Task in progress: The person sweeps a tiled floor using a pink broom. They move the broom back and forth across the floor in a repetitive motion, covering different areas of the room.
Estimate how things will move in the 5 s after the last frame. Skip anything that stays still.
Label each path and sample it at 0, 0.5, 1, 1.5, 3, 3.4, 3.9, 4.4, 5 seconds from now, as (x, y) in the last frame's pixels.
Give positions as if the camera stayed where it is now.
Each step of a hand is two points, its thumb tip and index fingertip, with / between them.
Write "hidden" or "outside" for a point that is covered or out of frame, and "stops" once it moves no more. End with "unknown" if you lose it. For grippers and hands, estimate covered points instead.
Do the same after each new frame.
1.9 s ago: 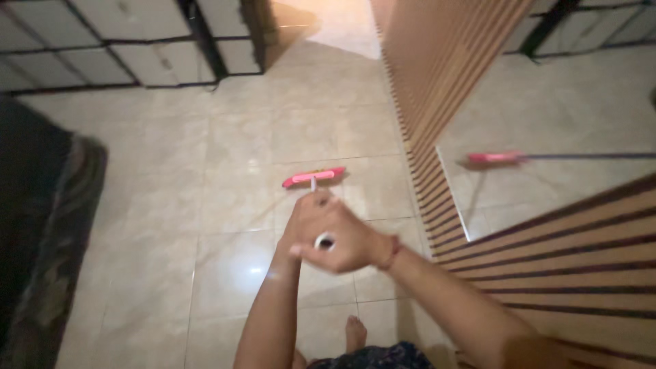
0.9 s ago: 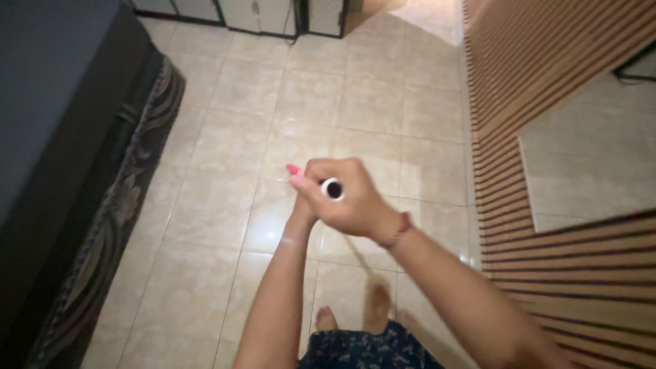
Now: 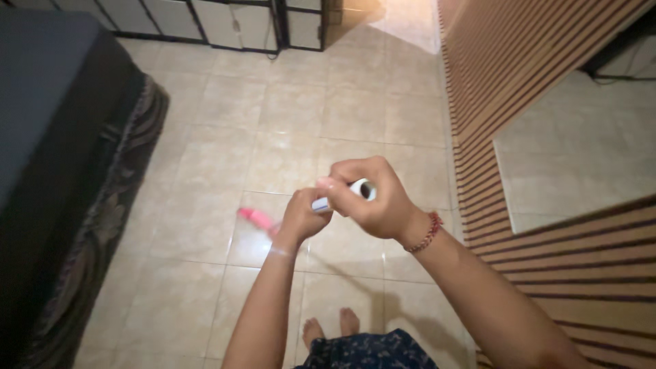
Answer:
pink broom with long grey handle: (264, 222) (301, 189) (302, 205) (266, 191) (213, 211) (294, 153) (229, 213) (306, 151) (191, 170)
left hand: (330, 204)/(333, 199) (357, 185)/(355, 182) (351, 199)/(351, 189) (332, 176)/(334, 170) (291, 196)/(293, 190) (325, 179)/(330, 170) (311, 196)/(311, 199) (323, 162)/(330, 168) (283, 171)/(281, 170)
right hand: (328, 185)/(345, 207) (333, 184)/(342, 198) (324, 183)/(343, 201) (315, 128)/(328, 157) (292, 150)/(301, 179) (270, 168)/(291, 181) (305, 145)/(315, 173) (273, 160)/(292, 173) (265, 123)/(267, 142)

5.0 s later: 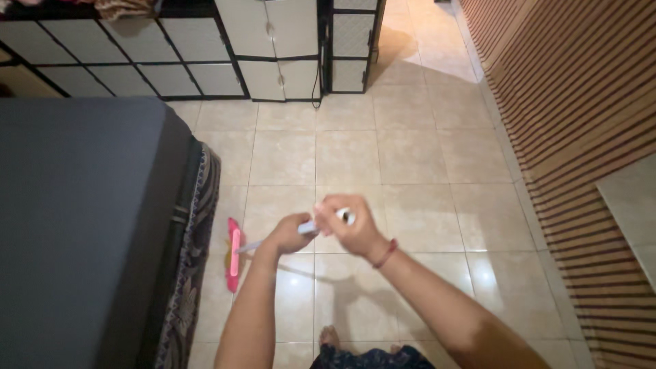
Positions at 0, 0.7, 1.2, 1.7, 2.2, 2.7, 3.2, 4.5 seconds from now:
pink broom with long grey handle: (236, 252) (292, 182) (251, 214) (335, 171) (260, 256) (346, 161) (232, 186) (372, 180)
left hand: (323, 229)/(319, 225) (344, 185)/(350, 165) (310, 210)/(306, 200) (354, 193)/(357, 191) (334, 226)/(338, 224) (368, 175)/(374, 179) (297, 199)/(295, 192) (419, 205)/(418, 201)
right hand: (319, 202)/(322, 222) (328, 153)/(340, 176) (308, 191)/(314, 207) (304, 208)/(324, 217) (343, 176)/(354, 204) (317, 179)/(341, 192) (295, 178)/(298, 192) (417, 177)/(413, 189)

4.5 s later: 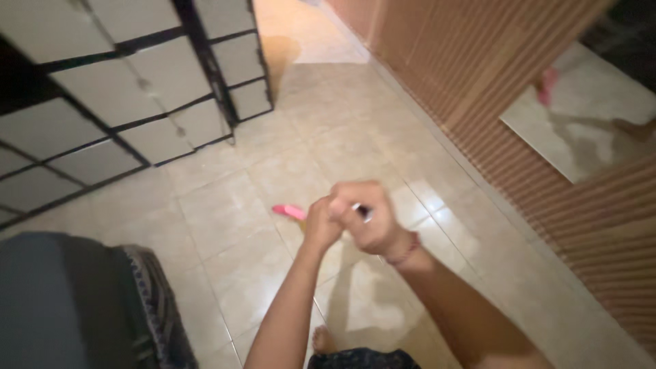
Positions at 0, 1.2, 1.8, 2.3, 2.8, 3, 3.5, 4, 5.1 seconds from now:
pink broom with long grey handle: (296, 213) (440, 219) (472, 315) (425, 220) (438, 298) (454, 255) outside outside (520, 321)
left hand: (350, 206)/(348, 203) (465, 277)/(462, 270) (508, 285)/(511, 272) (458, 270)/(450, 259) (513, 333)/(506, 329) (468, 321)/(463, 311) outside outside (570, 361)/(571, 346)
right hand: (336, 202)/(338, 213) (541, 290)/(524, 303) (533, 241)/(535, 273) (500, 262)/(491, 274) (606, 310)/(587, 341) (506, 332)/(499, 341) outside outside (634, 354)/outside

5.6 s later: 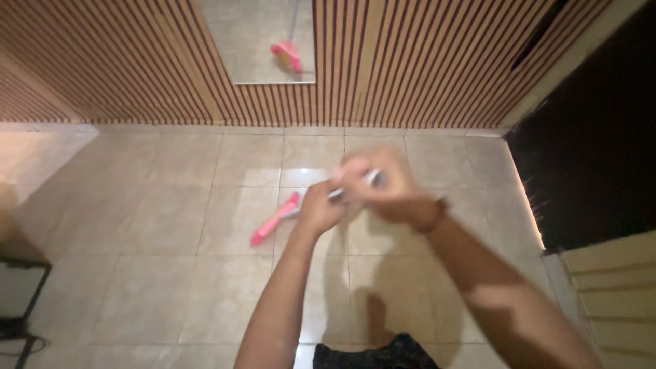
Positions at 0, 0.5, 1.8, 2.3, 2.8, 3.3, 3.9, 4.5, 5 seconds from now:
pink broom with long grey handle: (277, 218) (361, 167) (331, 164) (319, 176) (303, 168) (318, 144) (349, 128) (288, 123) (283, 160)
left hand: (353, 202)/(345, 197) (383, 188)/(376, 168) (377, 166)/(373, 159) (385, 136)/(379, 141) (346, 141)/(345, 129) (364, 114)/(358, 119) (372, 98)/(359, 85) (319, 122)/(313, 119) (300, 135)/(287, 126)
right hand: (343, 182)/(341, 193) (335, 171)/(347, 182) (377, 140)/(385, 151) (394, 69)/(402, 90) (334, 90)/(345, 108) (373, 48)/(382, 64) (368, 45)/(380, 59) (328, 71)/(337, 83) (284, 96)/(300, 105)

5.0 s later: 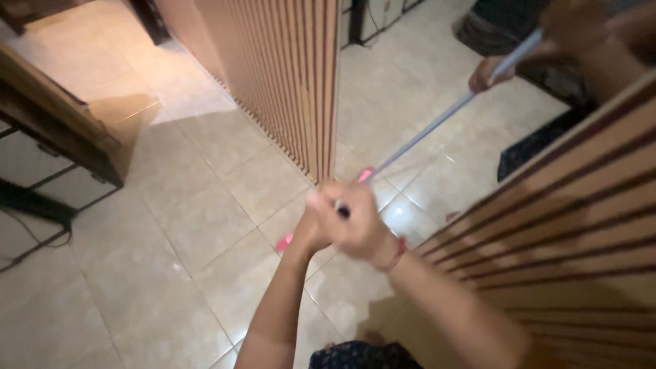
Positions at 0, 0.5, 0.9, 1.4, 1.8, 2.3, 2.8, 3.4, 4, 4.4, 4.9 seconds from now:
pink broom with long grey handle: (286, 242) (202, 274) outside (103, 323) outside outside outside (80, 356) outside outside outside
left hand: (347, 219)/(343, 200) (273, 230)/(270, 230) (209, 306)/(210, 305) (174, 287)/(177, 284) (156, 333)/(161, 332) (143, 342)/(146, 324) outside (114, 338)/(113, 328) (121, 344)/(123, 344) (97, 340)/(98, 331) outside
right hand: (310, 195)/(327, 213) (237, 205)/(259, 210) (121, 290)/(156, 305) outside (1, 365)/outside outside outside outside outside outside outside

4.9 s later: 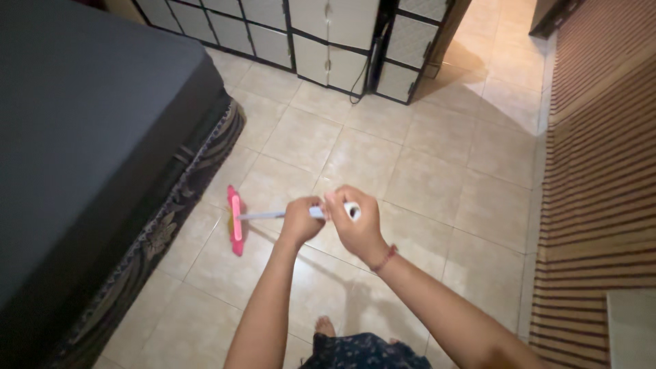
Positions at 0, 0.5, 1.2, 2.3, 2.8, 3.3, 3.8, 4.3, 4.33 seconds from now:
pink broom with long grey handle: (237, 218) (314, 155) (285, 193) (356, 222) (313, 166) (231, 193) (269, 149) (234, 182) (244, 184)
left hand: (334, 206)/(328, 204) (345, 167)/(348, 166) (352, 181)/(353, 178) (384, 194)/(386, 185) (359, 174)/(360, 159) (315, 181)/(313, 184) (334, 152)/(331, 144) (314, 184)/(315, 177) (321, 180)/(323, 172)
right hand: (331, 187)/(333, 209) (288, 166)/(304, 180) (327, 151)/(341, 176) (348, 167)/(365, 186) (318, 136)/(330, 158) (286, 127)/(294, 156) (283, 102)/(293, 127) (287, 147)/(293, 169) (292, 144)/(299, 166)

